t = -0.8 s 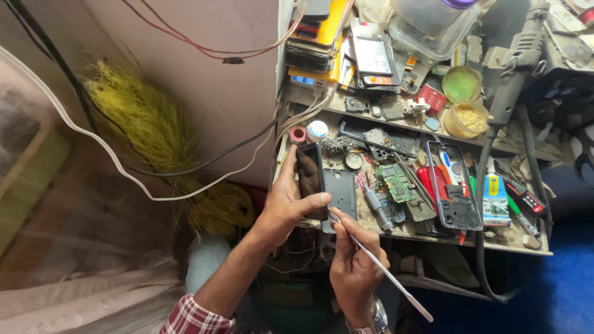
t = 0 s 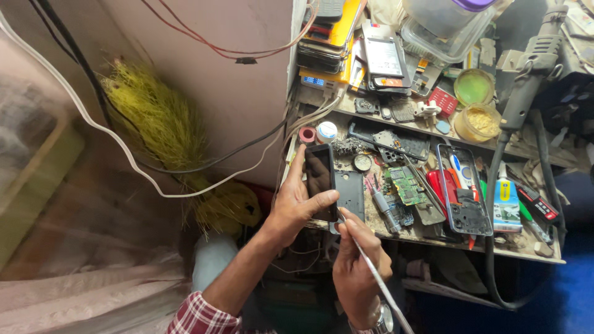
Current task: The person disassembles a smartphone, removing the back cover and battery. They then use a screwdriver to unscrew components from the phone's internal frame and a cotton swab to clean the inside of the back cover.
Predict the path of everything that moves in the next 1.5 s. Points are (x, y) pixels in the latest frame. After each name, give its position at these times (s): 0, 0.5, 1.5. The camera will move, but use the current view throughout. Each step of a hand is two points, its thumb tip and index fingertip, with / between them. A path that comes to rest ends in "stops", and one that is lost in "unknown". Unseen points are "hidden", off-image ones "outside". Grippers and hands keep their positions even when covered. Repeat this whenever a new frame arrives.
right hand: (344, 226)/(351, 220) (335, 219)/(343, 214) (339, 201)/(346, 196)

